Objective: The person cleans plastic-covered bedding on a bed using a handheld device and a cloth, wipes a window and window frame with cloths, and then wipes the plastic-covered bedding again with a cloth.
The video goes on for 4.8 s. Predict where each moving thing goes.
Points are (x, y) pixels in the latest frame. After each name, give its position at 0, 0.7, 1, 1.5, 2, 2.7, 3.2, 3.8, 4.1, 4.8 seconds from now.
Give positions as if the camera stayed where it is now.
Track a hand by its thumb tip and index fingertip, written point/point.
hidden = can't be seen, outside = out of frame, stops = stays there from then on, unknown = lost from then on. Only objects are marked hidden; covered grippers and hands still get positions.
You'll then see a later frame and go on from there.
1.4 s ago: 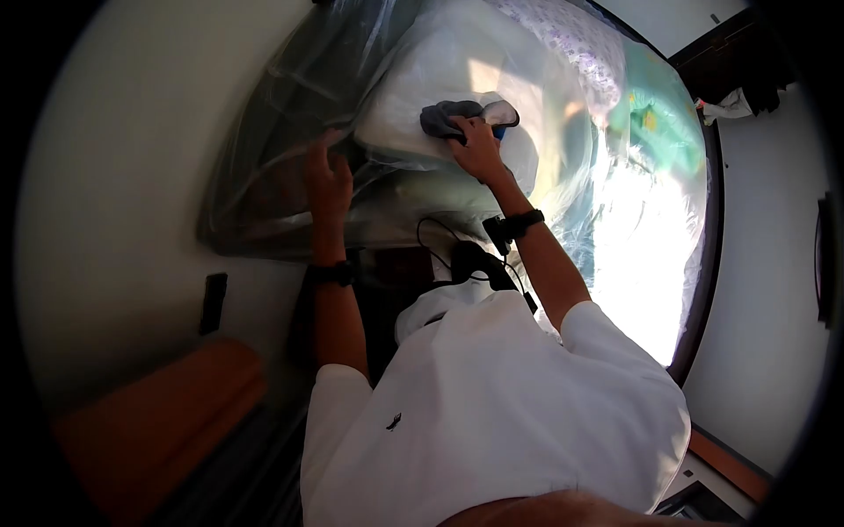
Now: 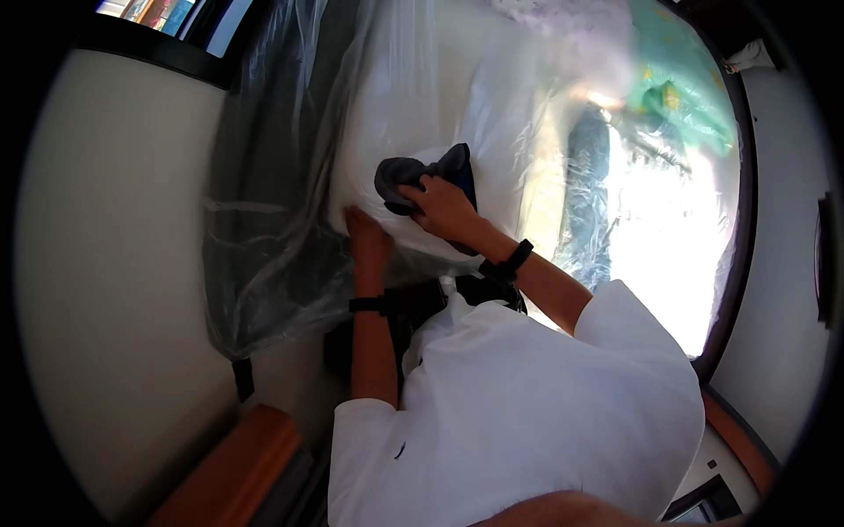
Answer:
gray cloth with dark trim and a blue part: (425, 180) (450, 275) (437, 235) (373, 181) (358, 178) (408, 172) (490, 187) (532, 204) (441, 191) (490, 207)
left hand: (376, 230)/(354, 203) (411, 215)/(414, 197) (420, 249)/(403, 209) (397, 207)/(383, 181) (392, 212)/(383, 186) (432, 199)/(411, 169) (386, 188)/(380, 170) (379, 194)/(370, 170) (379, 196)/(370, 173) (381, 212)/(362, 189)
right hand: (414, 209)/(403, 186) (444, 288)/(429, 269) (429, 239)/(424, 213) (429, 225)/(445, 213) (426, 231)/(447, 208) (484, 220)/(497, 211) (473, 209)/(487, 183) (531, 192)/(534, 176) (412, 241)/(400, 219) (498, 195)/(503, 167)

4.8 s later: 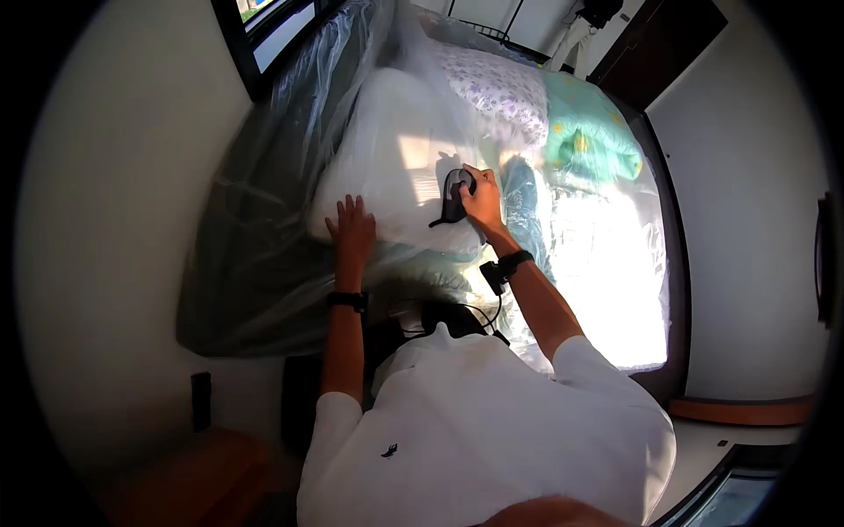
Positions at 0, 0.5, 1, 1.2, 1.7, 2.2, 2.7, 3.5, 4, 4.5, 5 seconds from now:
gray cloth with dark trim and a blue part: (456, 196) (389, 183) (485, 219) (445, 188) (355, 183) (452, 187) (385, 228) (388, 241) (424, 251) (526, 296) (529, 320)
left hand: (368, 211)/(354, 193) (387, 270)/(380, 248) (394, 243)/(391, 227) (382, 230)/(372, 208) (339, 215)/(322, 197) (363, 218)/(359, 197) (317, 231)/(316, 218) (341, 216)/(332, 198) (398, 242)/(406, 219) (426, 251)/(415, 225) (506, 320)/(491, 309)
right hand: (462, 185)/(464, 165) (378, 212)/(368, 187) (486, 198)/(489, 183) (443, 186)/(440, 159) (378, 197)/(366, 179) (455, 194)/(462, 179) (401, 254)/(391, 235) (424, 252)/(411, 232) (414, 251)/(409, 230) (532, 289)/(530, 276) (542, 325)/(537, 315)

